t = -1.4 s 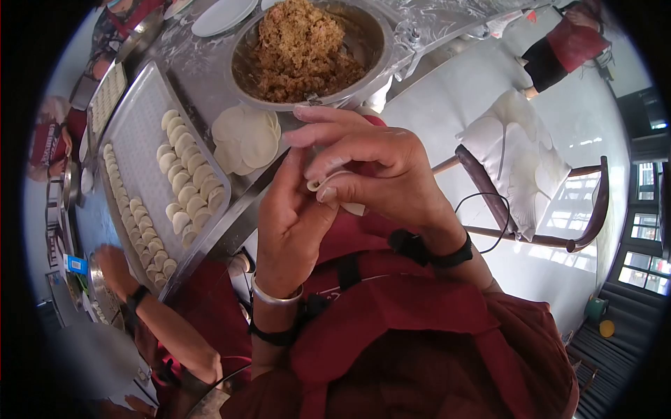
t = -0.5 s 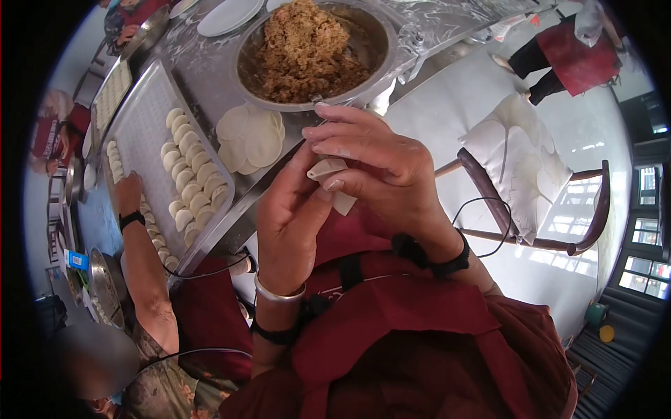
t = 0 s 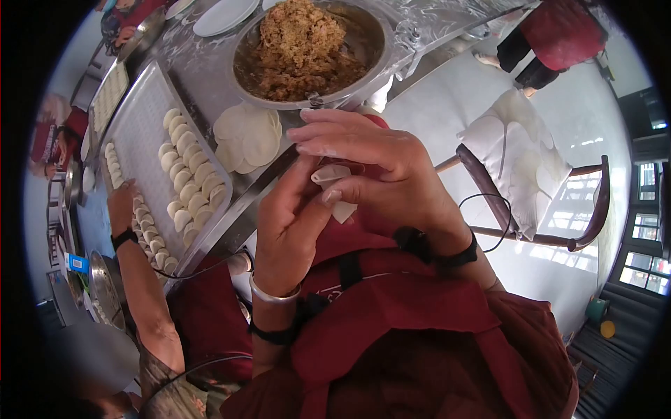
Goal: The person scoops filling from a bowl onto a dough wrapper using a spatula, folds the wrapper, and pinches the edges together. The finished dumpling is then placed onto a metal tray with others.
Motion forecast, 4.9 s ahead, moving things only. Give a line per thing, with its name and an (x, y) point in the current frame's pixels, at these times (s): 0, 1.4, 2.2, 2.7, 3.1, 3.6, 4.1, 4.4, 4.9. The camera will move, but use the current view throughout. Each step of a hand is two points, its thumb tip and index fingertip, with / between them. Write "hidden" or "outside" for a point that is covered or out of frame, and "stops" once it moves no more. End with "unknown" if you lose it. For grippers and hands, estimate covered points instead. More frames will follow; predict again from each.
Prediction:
folded white dumpling: (334, 184) (310, 178) (354, 170) (350, 174) (346, 176) (330, 178) (303, 148) (297, 163) (303, 188)
left hand: (329, 190)/(334, 152) (303, 186)/(309, 138) (308, 177)/(324, 119) (303, 175)/(329, 122) (287, 160)/(343, 127) (283, 149)/(337, 132) (292, 167)/(308, 131) (301, 176)/(301, 140) (298, 187)/(308, 160)
right hand: (326, 191)/(310, 161) (315, 196)/(298, 153) (352, 166)/(357, 124) (355, 167)/(354, 143) (349, 175)/(344, 157) (332, 173)/(329, 164) (314, 155)/(310, 141) (298, 162)/(294, 147) (297, 180)/(293, 165)

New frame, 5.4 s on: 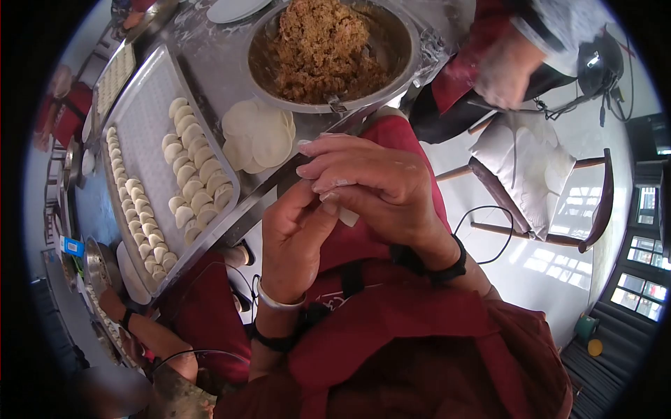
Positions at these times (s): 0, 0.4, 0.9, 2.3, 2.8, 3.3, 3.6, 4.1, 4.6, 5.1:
folded white dumpling: (338, 205) (325, 179) (286, 132) (169, 185) (173, 186) (171, 195) stops
left hand: (329, 201)/(343, 181) (325, 193)/(321, 154) (238, 132)/(291, 107) (173, 191)/(172, 176) (171, 193)/(170, 178) (222, 129)/(216, 107) (244, 111)/(244, 103) (237, 105)/(241, 99) stops
right hand: (325, 194)/(326, 181) (324, 190)/(312, 152) (285, 152)/(280, 96) (368, 149)/(357, 144) (370, 164)/(362, 158) (360, 189)/(348, 180) (382, 206)/(365, 197) (395, 216)/(378, 208) (394, 217)/(379, 207) (398, 207)/(382, 199)

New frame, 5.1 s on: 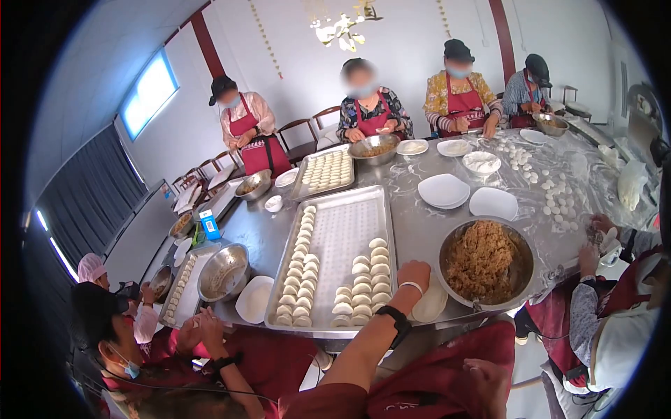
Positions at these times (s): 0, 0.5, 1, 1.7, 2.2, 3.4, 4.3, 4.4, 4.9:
round dough wrapper: (431, 299) (431, 299) (431, 299) (431, 299) (431, 299) (431, 299) (425, 348) (425, 352) (408, 340)
left hand: (421, 273)/(422, 271) (420, 276)/(421, 273) (420, 274)/(420, 273) (419, 273)/(419, 270) (422, 276)/(419, 275) (415, 275)/(414, 273) (417, 330)/(420, 331) (419, 333)/(421, 335) (398, 331)/(402, 328)
right hand: (476, 369)/(470, 363) (476, 372)/(470, 365) (476, 372)/(471, 366) (473, 372)/(471, 366) (468, 377)/(469, 369) (449, 386)/(452, 377) (432, 332)/(427, 332) (428, 336)/(426, 335) (412, 322)/(410, 321)

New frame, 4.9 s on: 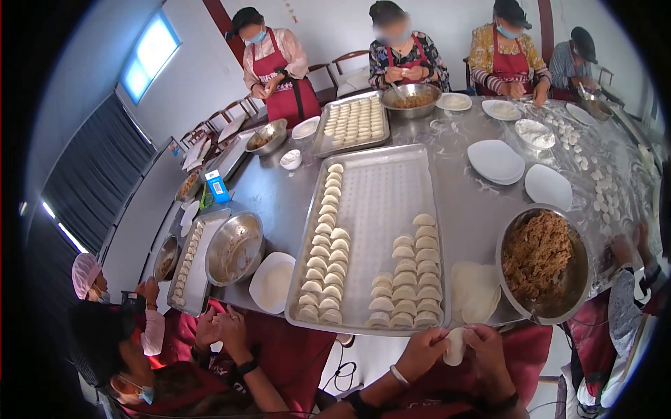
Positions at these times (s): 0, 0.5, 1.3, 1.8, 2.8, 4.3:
round dough wrapper: (454, 347) (450, 361) (486, 361) (494, 346) (489, 347) (480, 325)
flat metal spatula: (535, 317) (535, 317) (535, 317) (542, 305) (548, 301) (539, 283)
left hand: (449, 343)/(452, 338) (455, 360)/(458, 340) (490, 362)/(493, 357) (495, 350)/(500, 338) (489, 352)/(494, 338) (478, 320)/(484, 315)
right hand: (466, 334)/(463, 330) (462, 352)/(459, 347) (542, 332)/(555, 318) (547, 312)/(549, 305) (550, 299)/(552, 291) (554, 276)/(549, 278)

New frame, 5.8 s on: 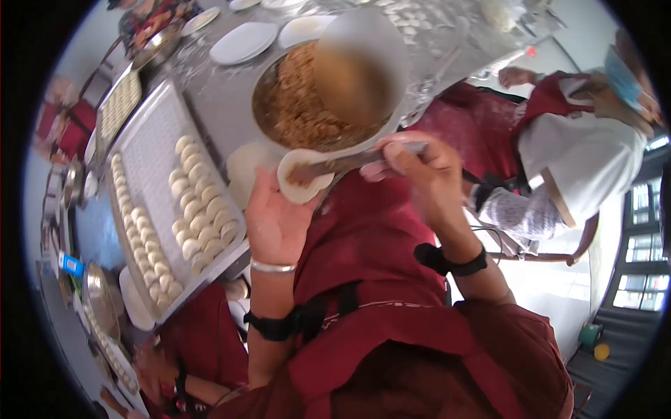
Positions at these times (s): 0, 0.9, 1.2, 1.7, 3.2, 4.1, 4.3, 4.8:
round dough wrapper: (305, 175) (308, 207) (308, 228) (295, 217) (299, 210) (281, 178) (282, 175) (270, 180)
flat metal spatula: (354, 160) (356, 179) (369, 163) (325, 145) (325, 135) (323, 124) (324, 129) (293, 167)
left hand: (254, 173)/(285, 153) (270, 199)/(298, 188) (271, 222)/(296, 209) (254, 212)/(280, 199) (264, 201)/(292, 189) (253, 176)/(268, 165) (253, 171)/(268, 158) (238, 176)/(255, 161)
right hand: (388, 146)/(377, 145) (391, 168)/(381, 167) (401, 150)/(396, 144) (330, 152)/(327, 138) (333, 159)/(329, 142) (335, 120)/(333, 118) (342, 122)/(337, 122) (329, 181)/(320, 168)

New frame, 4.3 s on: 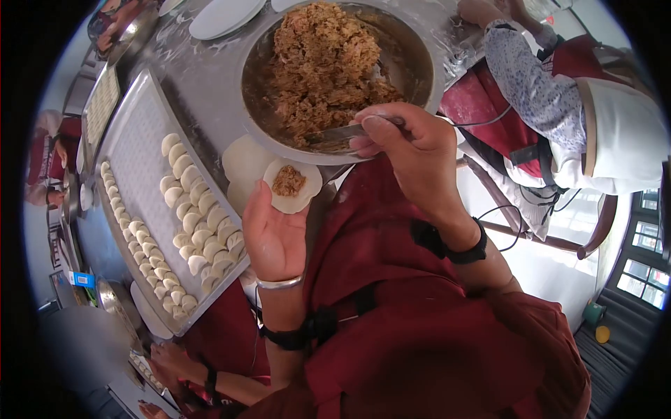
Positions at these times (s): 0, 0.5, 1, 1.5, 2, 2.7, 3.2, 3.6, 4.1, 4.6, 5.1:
round dough wrapper: (291, 184) (277, 196) (285, 230) (299, 256) (307, 254) (324, 222) (352, 240) (363, 260) (348, 251) (342, 240) (336, 243)
flat metal spatula: (346, 131) (310, 202) (348, 244) (369, 237) hidden hidden (355, 178) (355, 178) (355, 178) (355, 178) hidden
left hand: (254, 186)/(270, 163) (235, 199)/(254, 173) (237, 233)/(263, 204) (248, 261)/(281, 226) (256, 260)/(284, 227) (267, 238)/(290, 193) (294, 239)/(332, 198) (322, 250)/(366, 209) (374, 264)/(338, 202) (334, 253)/(317, 205) (350, 248)/(321, 208)
right hand: (370, 119)/(362, 118) (359, 211)/(347, 197) (408, 227)/(392, 213) (430, 197)/(409, 195) (385, 145)/(379, 137) (383, 222)/(386, 182) (383, 247)/(378, 247) (372, 255)/(361, 232) (368, 240)/(366, 225) (371, 234)/(378, 212) (357, 247)/(355, 233)

